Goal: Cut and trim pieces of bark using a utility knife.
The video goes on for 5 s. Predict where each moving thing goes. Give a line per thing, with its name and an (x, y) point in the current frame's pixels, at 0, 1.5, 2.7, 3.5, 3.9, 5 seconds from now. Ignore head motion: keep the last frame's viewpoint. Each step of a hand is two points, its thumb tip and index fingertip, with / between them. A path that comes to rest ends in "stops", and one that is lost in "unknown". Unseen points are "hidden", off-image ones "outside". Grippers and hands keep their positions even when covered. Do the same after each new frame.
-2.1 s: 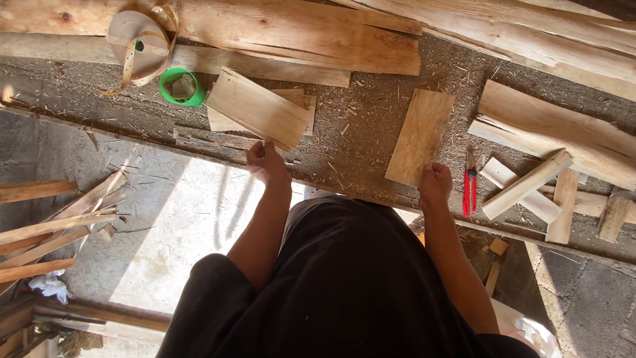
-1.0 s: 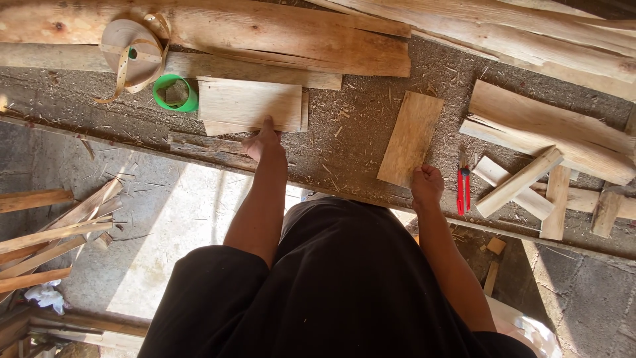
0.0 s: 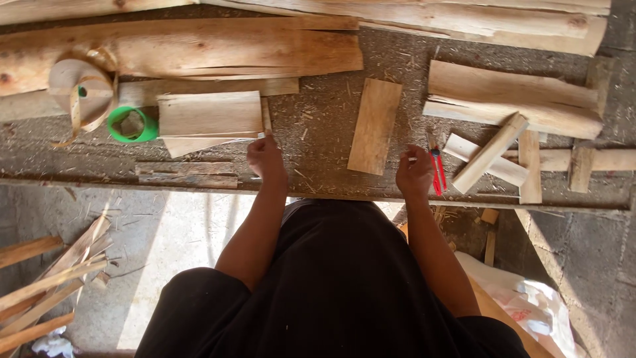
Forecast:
flat rectangular wooden template: (375, 126) (375, 126) (375, 126) (375, 126) (375, 126) (339, 150)
red utility knife: (437, 167) (499, 139) (519, 152) (481, 165) (406, 168) (401, 149)
wide split bark sheet: (513, 98) (513, 98) (515, 78) (456, 102) (434, 125) (442, 123)
left hand: (262, 133)/(264, 144) (417, 103)/(403, 102) (427, 81)/(425, 78) (345, 99)/(346, 99) (339, 119)/(342, 119) (310, 163)/(314, 156)
right hand: (403, 155)/(408, 148) (498, 154)/(510, 140) (515, 167)/(530, 140) (475, 164)/(476, 167) (403, 170)/(402, 163) (394, 155)/(403, 131)

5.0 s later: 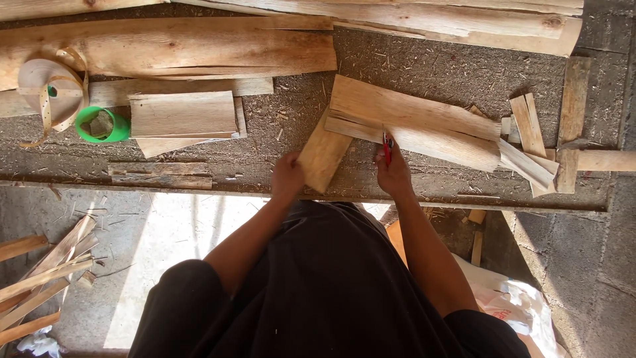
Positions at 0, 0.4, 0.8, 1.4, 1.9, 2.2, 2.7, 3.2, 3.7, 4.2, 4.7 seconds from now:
flat rectangular wooden template: (325, 151) (284, 158) (350, 156) (397, 116) (383, 106) stops
red utility knife: (387, 151) (385, 159) (413, 148) (470, 149) (442, 117) (440, 115) (428, 114) (424, 116) (420, 117) (438, 114) (431, 113)
left hand: (295, 164)/(300, 157) (236, 170)/(241, 165) (303, 146)/(310, 143) (327, 112)/(325, 105) stops
right hand: (380, 156)/(389, 133) (376, 161)/(376, 149) (393, 151)/(393, 142) (449, 145)/(458, 138) (421, 121)/(431, 115) (420, 120)/(430, 113) (416, 122)/(427, 121) (411, 122)/(424, 119) (409, 126)/(419, 125) (419, 119)/(420, 123) (416, 121)/(419, 124)

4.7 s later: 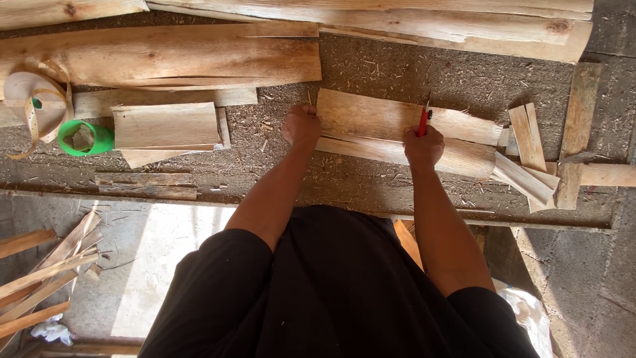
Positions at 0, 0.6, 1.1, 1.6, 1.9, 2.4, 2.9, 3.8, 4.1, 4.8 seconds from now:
red utility knife: (423, 119) (416, 122) (413, 121) (440, 124) (425, 131) (410, 123) (408, 123) (406, 147) (406, 149) (404, 162)
wide split bark sheet: (403, 137) (403, 137) (403, 137) (403, 137) (403, 137) (405, 131) (402, 133) (406, 127) (408, 128) (411, 127)
left hand: (319, 117)/(314, 113) (318, 116)/(313, 113) (363, 128)/(386, 113) (383, 135)/(396, 121) (390, 136)/(396, 121) (387, 133)/(385, 133) (386, 131)/(391, 120) (385, 127)/(389, 124) (388, 140)/(392, 124) (390, 142)/(393, 121)
right hand: (407, 128)/(411, 131) (403, 129)/(411, 132) (403, 129)/(411, 133) (429, 123)/(422, 133) (418, 137)/(427, 134) (406, 138)/(419, 115) (411, 136)/(412, 113) (409, 159)/(404, 141) (409, 159)/(407, 142) (407, 177)/(406, 157)

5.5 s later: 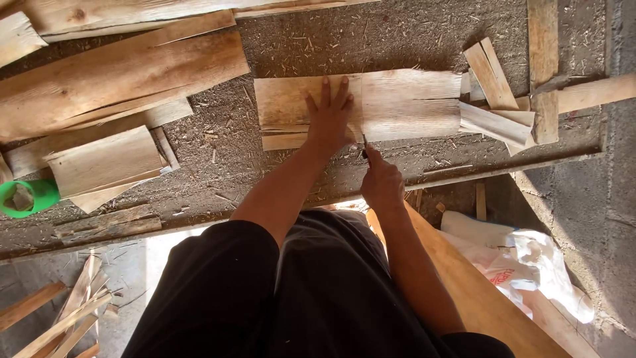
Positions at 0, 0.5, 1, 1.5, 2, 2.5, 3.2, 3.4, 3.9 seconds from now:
red utility knife: (366, 152) (372, 162) (363, 97) (361, 97) (362, 112) (362, 140) (362, 150) (363, 171) (368, 106)
left hand: (353, 145)/(351, 94) (351, 142)/(351, 94) (350, 122)/(350, 98) (350, 121)/(349, 97) (351, 121)/(349, 97) (347, 122)/(348, 97) (348, 141)/(350, 89) (348, 142)/(349, 89) (339, 112)/(347, 93)
right hand: (370, 169)/(367, 146) (376, 178)/(372, 154) (365, 110)/(368, 86) (364, 113)/(366, 88) (367, 128)/(363, 109) (367, 152)/(362, 133) (367, 172)/(360, 152) (366, 184)/(365, 165) (371, 120)/(375, 97)

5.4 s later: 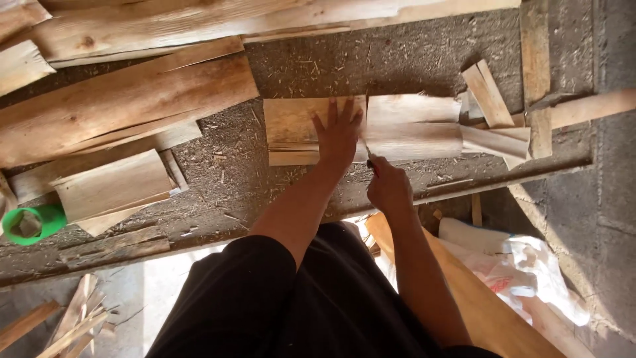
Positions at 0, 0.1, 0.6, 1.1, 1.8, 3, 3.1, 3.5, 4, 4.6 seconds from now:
flat rectangular wooden template: (314, 120) (315, 120) (317, 118) (319, 117) (315, 121) (321, 129) (319, 132) (314, 116) (301, 140) (398, 130)
red utility knife: (371, 162) (372, 161) (376, 187) (391, 191) (391, 191) (385, 195) (388, 195) (419, 171) (414, 200) (414, 200)
wide split bark sheet: (366, 129) (366, 129) (368, 126) (371, 126) (310, 153) (326, 160) (325, 163) (342, 129) (335, 126) (327, 136)
cracked bark offcut: hidden hidden hidden (421, 125) (423, 127) (470, 132) stops
left hand: (354, 135)/(360, 111) (355, 133)/(359, 108) (361, 150)/(365, 106) (361, 148)/(366, 114) (352, 158)/(366, 132) (306, 118)/(315, 109) (304, 118)/(313, 115) (294, 121)/(289, 118) (287, 146)/(287, 146) (313, 188)/(308, 159)
right hand: (377, 173)/(371, 156) (377, 168)/(372, 155) (380, 196)/(376, 177) (405, 172)/(413, 162) (468, 108)/(471, 115) (381, 200)/(387, 186) (385, 195)/(390, 184) (413, 171)/(422, 162) (328, 187)/(333, 164) (398, 165)/(398, 163)

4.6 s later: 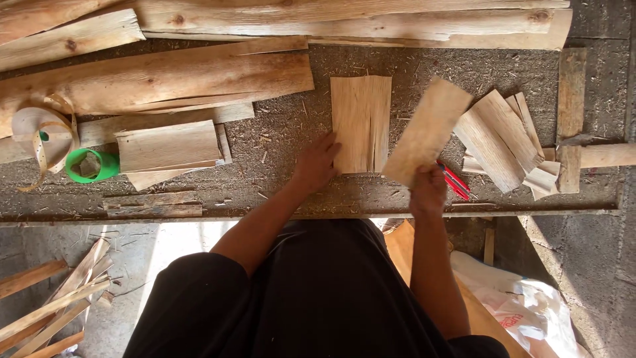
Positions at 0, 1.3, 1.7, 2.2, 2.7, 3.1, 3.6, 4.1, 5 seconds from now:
flat rectangular wooden template: (426, 132) (490, 150) (429, 134) (355, 120) stops
wide split bark sheet: (361, 124) (371, 126) (358, 126) (383, 109) stops
left hand: (338, 172)/(338, 143) (346, 63)/(343, 70) (335, 144)/(323, 142) (327, 151)/(334, 141) (341, 153)/(344, 122) stops
right hand: (421, 165)/(421, 164) (468, 184)/(470, 179) (422, 172)/(427, 165) (364, 149)/(379, 125) (363, 152)/(377, 133) (363, 151)/(379, 134) (363, 153)/(380, 133) (360, 159)/(372, 134) (367, 156)/(374, 131)

